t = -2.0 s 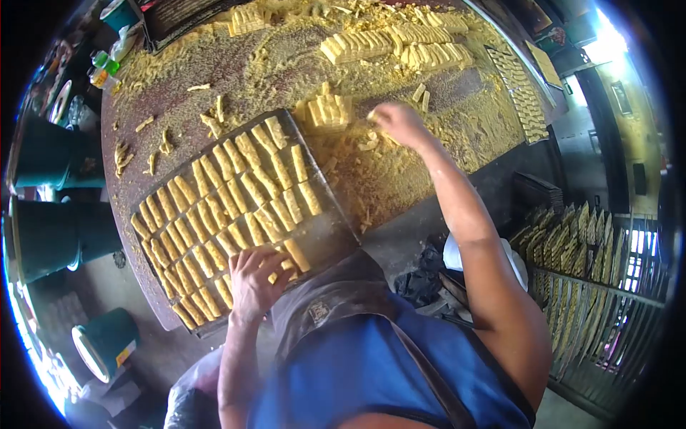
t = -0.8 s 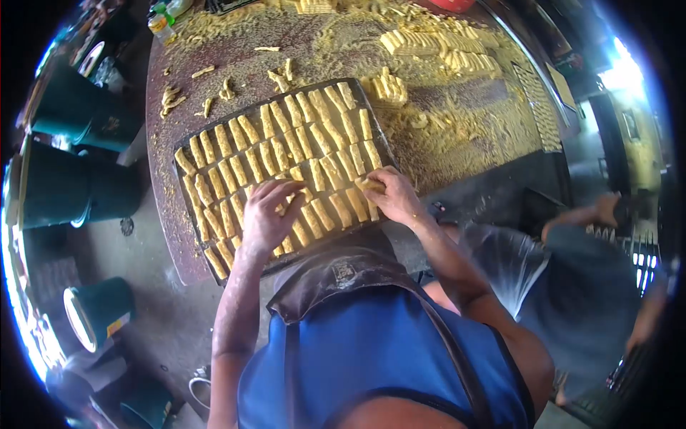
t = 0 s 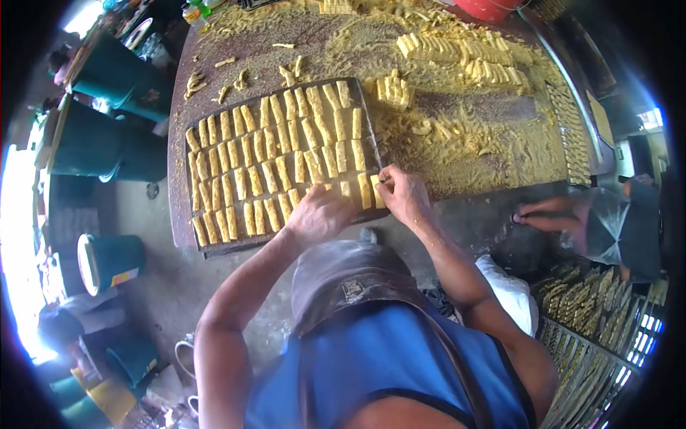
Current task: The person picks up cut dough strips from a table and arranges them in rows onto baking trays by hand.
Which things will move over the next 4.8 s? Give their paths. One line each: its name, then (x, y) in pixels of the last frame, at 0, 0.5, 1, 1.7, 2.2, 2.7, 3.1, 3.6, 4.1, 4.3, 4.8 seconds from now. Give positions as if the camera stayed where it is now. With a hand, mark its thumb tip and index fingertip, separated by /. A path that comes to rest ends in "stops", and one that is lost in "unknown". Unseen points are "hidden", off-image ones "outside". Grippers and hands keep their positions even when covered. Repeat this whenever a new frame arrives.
dark baking tray filled with dough strips: (285, 163) (285, 163) (276, 164) (490, 153) (487, 141) (493, 131) stops
bunch of dough strips: hidden hidden hidden hidden (404, 81) (396, 90) (394, 90) (370, 74) (196, 126) (202, 125) (220, 123)
left hand: (348, 217)/(347, 208) (347, 197)/(344, 186) (179, 200)/(184, 201) (440, 151)/(424, 146) (423, 111)/(405, 93) (389, 112)/(393, 73) (390, 109)/(390, 71) (306, 104)/(305, 87) (186, 153)/(180, 131) (192, 146)/(189, 124) (207, 140)/(204, 119)
right hand: (379, 190)/(385, 178) (382, 181)/(384, 173) (376, 164)/(378, 182) (561, 190)/(555, 197) (544, 146)/(548, 148) (394, 83)/(395, 93) (394, 86)/(399, 86) (359, 72)/(362, 72) (194, 127)/(208, 112) (203, 124)/(218, 110) (223, 116)/(238, 105)

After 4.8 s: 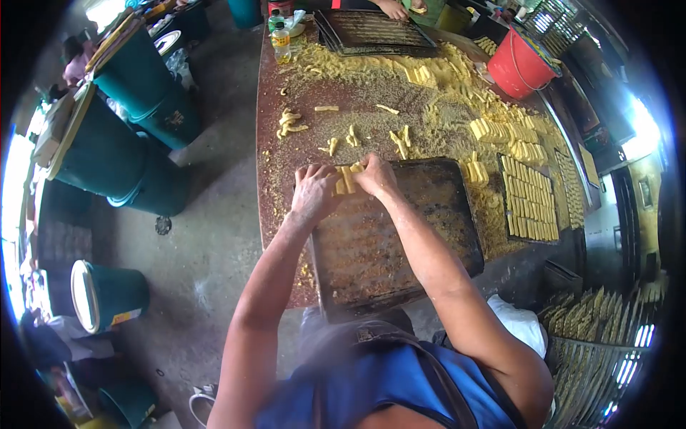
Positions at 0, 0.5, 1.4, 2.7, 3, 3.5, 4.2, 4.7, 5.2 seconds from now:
bunch of dough strips: (345, 179) (361, 182) (335, 181) stops
bunch of dough strips: hidden hidden (469, 172) (385, 175) (398, 175) (395, 177) (401, 175) (409, 174) (386, 176)
left hand: (342, 197)/(341, 173) (369, 193)/(367, 170) (469, 193)/(471, 174) (379, 190)/(377, 170) (396, 191)/(397, 172) (404, 190)/(401, 174) (406, 191)/(407, 174) (417, 188)/(417, 170) (479, 190)/(473, 177)
right hand: (351, 173)/(364, 165) (372, 172)/(376, 167) (476, 162)/(479, 167) (383, 168)/(389, 158) (394, 167)/(405, 159) (408, 170)/(414, 165) (410, 164)/(417, 168) (420, 168)/(422, 167) (469, 162)/(475, 176)

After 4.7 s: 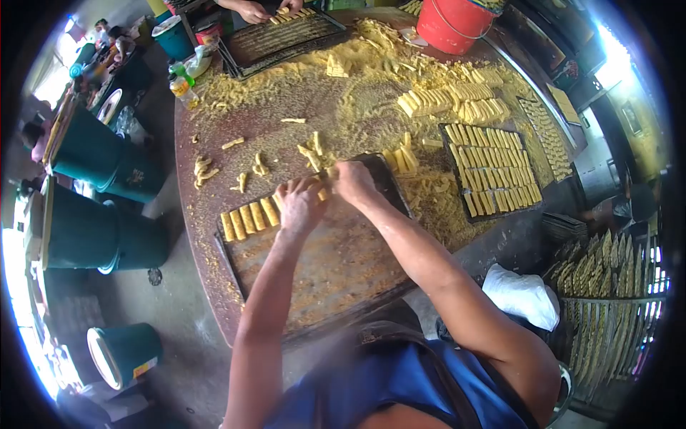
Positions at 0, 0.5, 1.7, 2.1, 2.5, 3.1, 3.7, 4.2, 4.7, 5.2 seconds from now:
bunch of dough strips: (323, 188) (297, 198) (297, 198) (297, 198) (297, 198) (297, 198) (297, 198) hidden hidden hidden
bunch of dough strips: hidden (403, 160) (346, 175) (362, 168) (369, 167) (234, 246) (237, 250) (244, 255) (244, 255) hidden
bunch of dough strips: hidden hidden hidden hidden hidden hidden hidden (403, 155) (406, 163) (340, 199)
left hand: (328, 203)/(324, 184) (411, 180)/(402, 166) (343, 199)/(338, 185) (358, 191)/(350, 172) (373, 184)/(365, 165) (217, 271)/(212, 261) (239, 278)/(233, 260) (357, 176)/(354, 167) (404, 157)/(390, 150) (273, 207)/(266, 201)
right hand: (331, 177)/(334, 175) (397, 149)/(411, 161) (349, 177)/(353, 159) (369, 163)/(367, 149) (370, 158)/(371, 151) (229, 256)/(239, 246) (243, 253)/(246, 247) (417, 147)/(428, 161) (412, 162)/(414, 160) (332, 194)/(337, 184)

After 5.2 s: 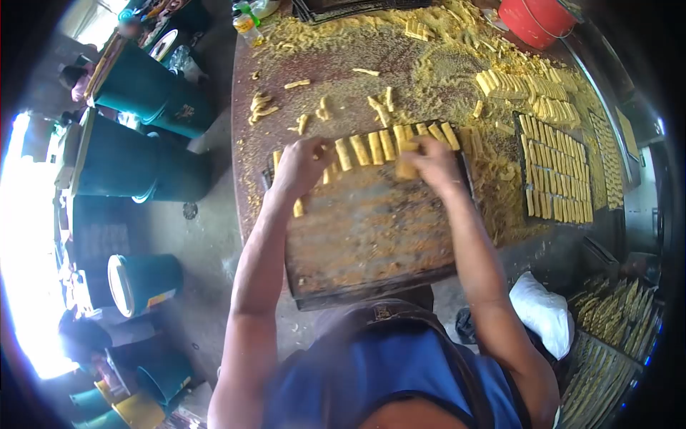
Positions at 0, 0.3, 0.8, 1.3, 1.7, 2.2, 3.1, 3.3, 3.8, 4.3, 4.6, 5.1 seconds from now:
bunch of dough strips: (407, 160) (318, 195) (319, 200) (326, 195) (333, 191) (333, 191) hidden hidden hidden hidden hidden hidden
bunch of dough strips: hidden hidden hidden (474, 142) (471, 134) (502, 127) (423, 158) (361, 183) (369, 183) (384, 183) (379, 185) (400, 185)
left hand: (336, 153)/(328, 146) (306, 199)/(300, 185) (309, 223)/(304, 196) (362, 163)/(356, 149) (466, 142)/(448, 124) (490, 107)/(472, 100) (357, 189)/(356, 173) (355, 187)/(353, 164) (366, 204)/(364, 179) (383, 192)/(381, 182) (383, 179)/(377, 165) (441, 133)/(435, 122)
right hand: (400, 152)/(406, 144) (322, 187)/(327, 176) (329, 196)/(336, 183) (483, 131)/(491, 139) (470, 144)/(471, 147) (507, 127)/(502, 123) (417, 151)/(424, 148) (363, 182)/(370, 175) (400, 168)/(407, 150) (392, 176)/(396, 166) (393, 175)/(395, 172) (484, 136)/(487, 149)

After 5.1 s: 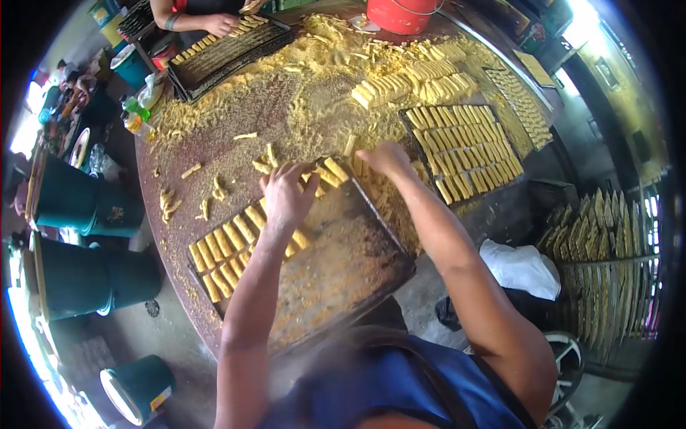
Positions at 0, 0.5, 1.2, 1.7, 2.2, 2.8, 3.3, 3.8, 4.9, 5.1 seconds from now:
bunch of dough strips: (359, 163) (344, 162) (378, 171) (321, 214) (334, 205) (324, 212) stops
single dough strip: hidden hidden hidden hidden hidden hidden hidden (363, 185) (347, 200) (342, 207)
left hand: (317, 177)/(309, 168) (344, 125)/(334, 125) (308, 215)/(302, 209) (328, 235)/(312, 217) (344, 222)/(335, 205) (301, 160)/(281, 172) (265, 159)/(268, 181) (334, 202)/(325, 188) outside outside
right hand: (369, 154)/(376, 165) (353, 159)/(342, 152) (374, 176)/(380, 169) (315, 212)/(327, 200) (339, 191)/(341, 185) (363, 171)/(346, 134) (370, 154)/(367, 156) (355, 187)/(358, 180) (348, 213)/(350, 207) (342, 226)/(346, 218)

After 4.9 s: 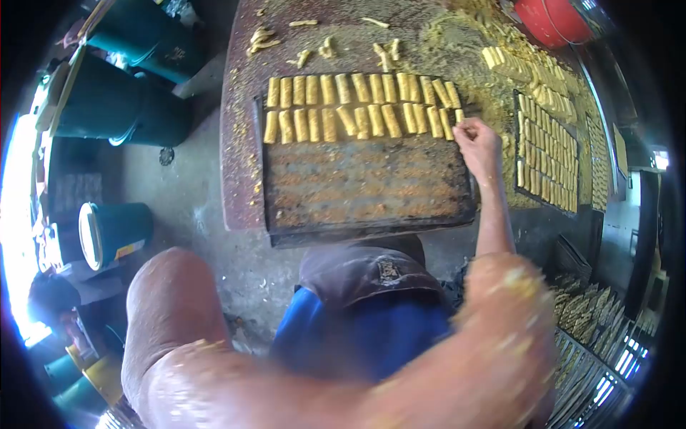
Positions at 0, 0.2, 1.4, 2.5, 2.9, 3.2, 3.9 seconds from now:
single dough strip: (460, 118) (456, 119) (290, 150) (283, 165) (283, 168) (276, 175) (290, 166)
left hand: (447, 384)/(491, 364) (381, 410)/(422, 401) (200, 169)/(198, 146) (274, 158)/(271, 155) (280, 162)/(279, 158) (273, 170)/(275, 167) (287, 160)/(286, 159)
right hand: (456, 128)/(458, 126) (447, 135)/(451, 132) (290, 150)/(292, 136) (567, 116)/(568, 115) (574, 104)/(579, 111) (570, 101)/(570, 111) (577, 115)/(574, 118)

